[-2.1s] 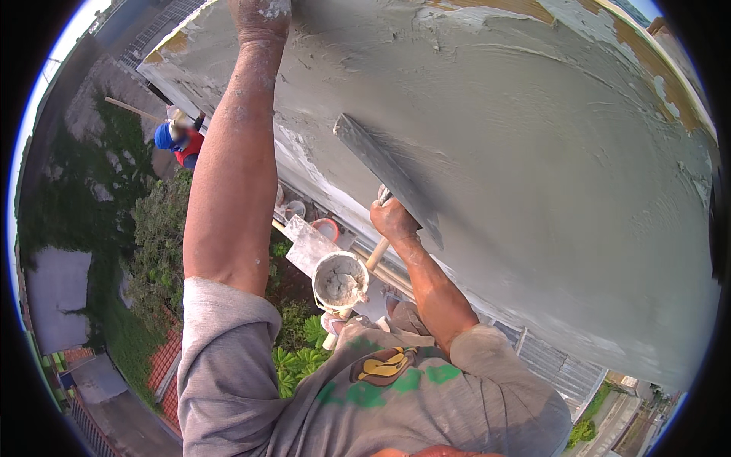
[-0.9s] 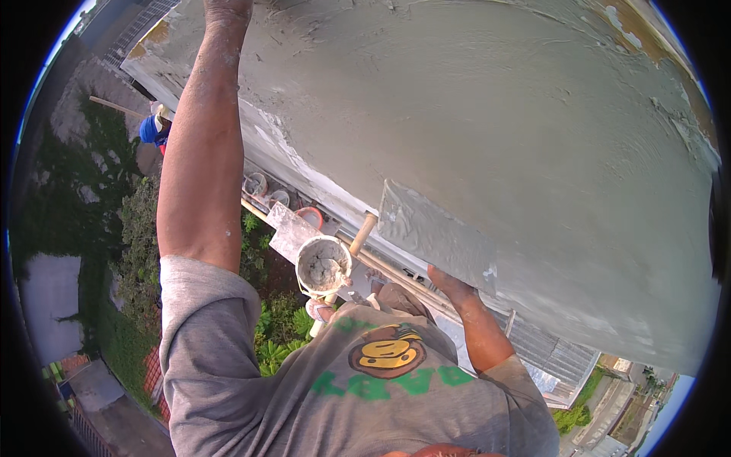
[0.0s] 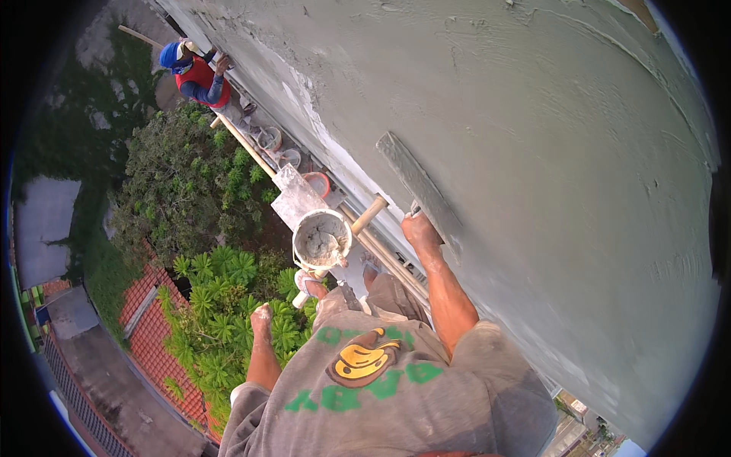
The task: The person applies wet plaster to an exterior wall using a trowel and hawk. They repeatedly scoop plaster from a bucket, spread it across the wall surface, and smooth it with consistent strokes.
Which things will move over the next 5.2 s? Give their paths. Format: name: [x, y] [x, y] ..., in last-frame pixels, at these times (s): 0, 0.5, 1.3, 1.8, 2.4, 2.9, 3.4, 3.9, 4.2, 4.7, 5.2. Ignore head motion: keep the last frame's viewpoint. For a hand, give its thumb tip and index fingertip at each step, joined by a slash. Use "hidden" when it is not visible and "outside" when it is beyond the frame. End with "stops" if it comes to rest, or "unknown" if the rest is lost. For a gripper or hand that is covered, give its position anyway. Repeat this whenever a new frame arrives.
large rectangular plastering trowel: [419, 190] [416, 240] [445, 203] [407, 240] [417, 218] [463, 234] [418, 250] [411, 222] [443, 239] [356, 269] [329, 281]
left hand: [266, 305]/[268, 307] [258, 313]/[259, 310] [261, 297]/[264, 293] [304, 338]/[306, 337] [299, 293]/[302, 294] [301, 292]/[304, 292] [305, 310]/[309, 310] [313, 316]/[317, 318] [310, 288]/[315, 288] [350, 277]/[354, 281] [335, 300]/[336, 297]
right hand: [410, 219]/[417, 207] [414, 268]/[417, 259] [437, 234]/[439, 226] [400, 260]/[406, 263] [404, 234]/[413, 226] [448, 258]/[456, 246] [418, 272]/[419, 268] [403, 239]/[410, 239] [433, 254]/[442, 245] [364, 286]/[362, 274] [336, 270]/[331, 264]

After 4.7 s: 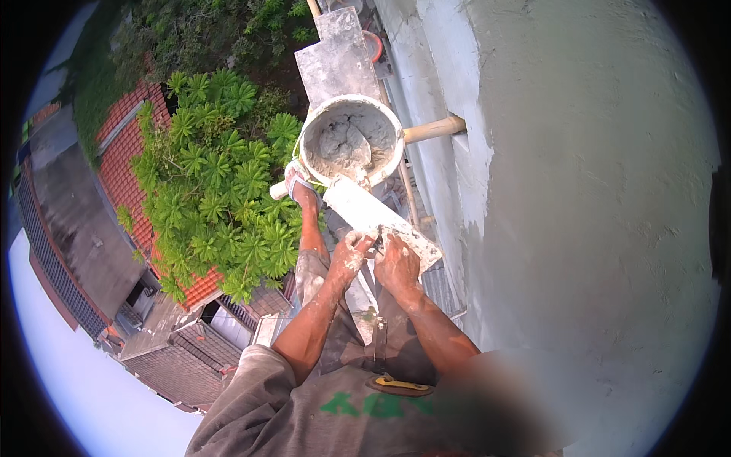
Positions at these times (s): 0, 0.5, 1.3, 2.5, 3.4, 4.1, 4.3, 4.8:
large rectangular plastering trowel: [383, 224] [337, 231] [331, 233] [311, 225] [324, 177] [266, 229] [263, 248] [250, 270]
small pointed scooping trowel: [358, 152] [358, 152] [371, 137] [350, 173] [336, 279] [284, 395] [341, 266] [363, 182]
left hand: [370, 236]/[370, 237] [332, 242]/[334, 236] [321, 242]/[321, 234] [310, 234]/[308, 222] [304, 181]/[307, 178] [260, 238]/[276, 223] [244, 256]/[261, 236] [216, 284]/[229, 254]
right hand: [383, 257]/[387, 237] [364, 255]/[360, 241] [391, 153]/[394, 142] [369, 214]/[372, 208] [379, 346]/[398, 310] [394, 449]/[400, 426] [423, 394]/[425, 359] [369, 222]/[376, 209]

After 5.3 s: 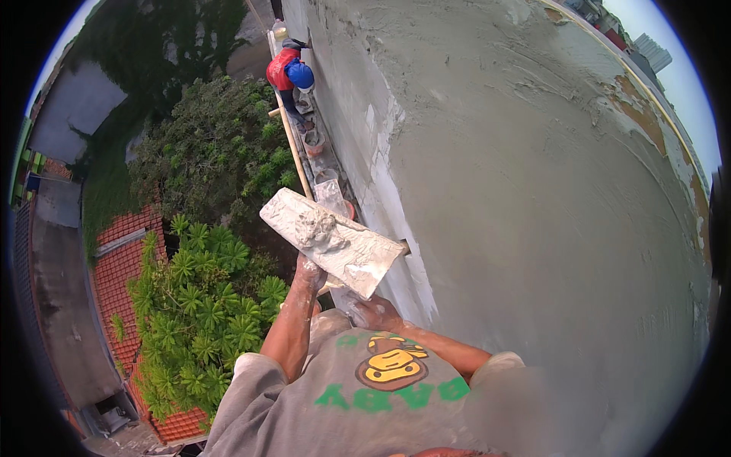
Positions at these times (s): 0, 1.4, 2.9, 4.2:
large rectangular plastering trowel: [332, 241] [408, 225] [417, 135] [403, 228]
left hand: [321, 238]/[327, 226] [414, 25]/outside outside outside
right hand: [356, 314]/[350, 300] [400, 242]/[411, 224] [388, 137]/[397, 135] [392, 249]/[399, 238]

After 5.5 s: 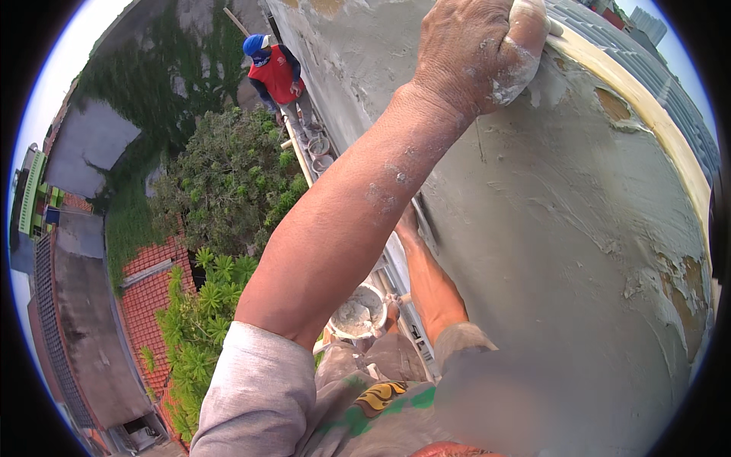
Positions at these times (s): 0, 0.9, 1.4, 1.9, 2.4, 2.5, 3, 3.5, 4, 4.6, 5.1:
large rectangular plastering trowel: [424, 217] [420, 259] [408, 254] [414, 210] [465, 244] [488, 268] [413, 210] [466, 257] [405, 192] [459, 249] [433, 254]
left hand: [539, 7]/[542, 26] outside outside outside outside outside outside outside outside outside outside
right hand: [389, 212]/[391, 212] [397, 274]/[397, 276] [392, 278]/[394, 279] [394, 220]/[397, 218] [435, 257]/[436, 257] [445, 281]/[451, 280] [392, 221]/[397, 222] [433, 275]/[434, 273] [388, 200]/[398, 193] [428, 261]/[430, 261] [419, 267]/[421, 262]

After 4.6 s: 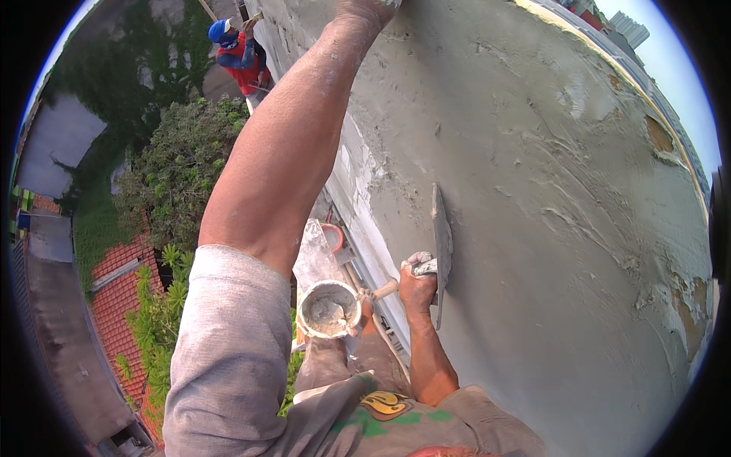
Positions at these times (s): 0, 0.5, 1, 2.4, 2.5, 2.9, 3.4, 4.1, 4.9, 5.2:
large rectangular plastering trowel: [441, 251] [415, 257] [383, 191] [417, 204] [439, 231] [427, 251] [407, 209] [565, 358] [553, 316] [422, 184]
right hand: [409, 264]/[411, 264] [400, 271]/[402, 266] [369, 202]/[388, 196] [388, 232]/[392, 230] [407, 259]/[413, 257] [384, 262]/[390, 262] [380, 216]/[382, 216] [494, 352]/[499, 354] [479, 333]/[492, 329] [370, 194]/[381, 190]

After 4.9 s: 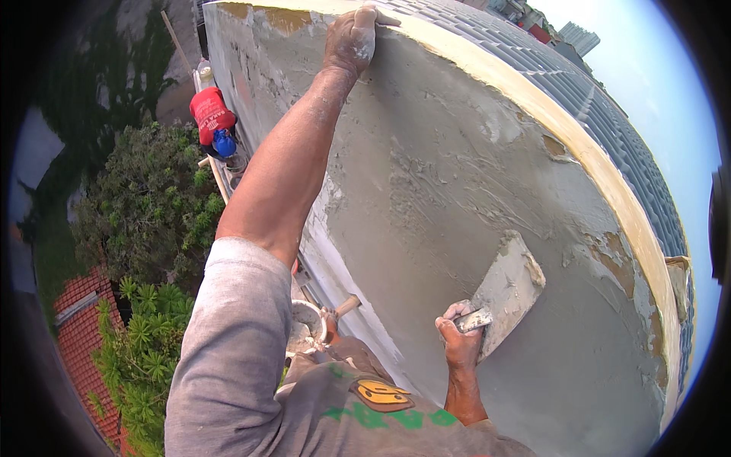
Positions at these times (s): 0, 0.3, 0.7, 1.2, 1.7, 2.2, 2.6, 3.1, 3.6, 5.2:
large rectangular plastering trowel: [503, 297] [374, 202] [399, 224] [519, 342] [485, 181] [561, 348] [416, 187] [461, 273] [554, 396] [475, 261]
left hand: [370, 8]/[388, 20] [360, 9]/[382, 18] [346, 4]/[363, 10] [355, 5]/[379, 14] [362, 7]/[376, 13] [364, 9]/[385, 19] [350, 8]/[370, 15] [341, 4]/[367, 10] [349, 7]/[371, 16] [336, 10]/[363, 18]
right hand: [439, 321]/[450, 315] [330, 214]/[340, 209] [362, 240]/[367, 243] [465, 347]/[473, 349] [443, 244]/[464, 247] [497, 378]/[515, 378] [355, 196]/[364, 198] [409, 287]/[422, 290] [490, 375]/[502, 378] [413, 283]/[427, 286]

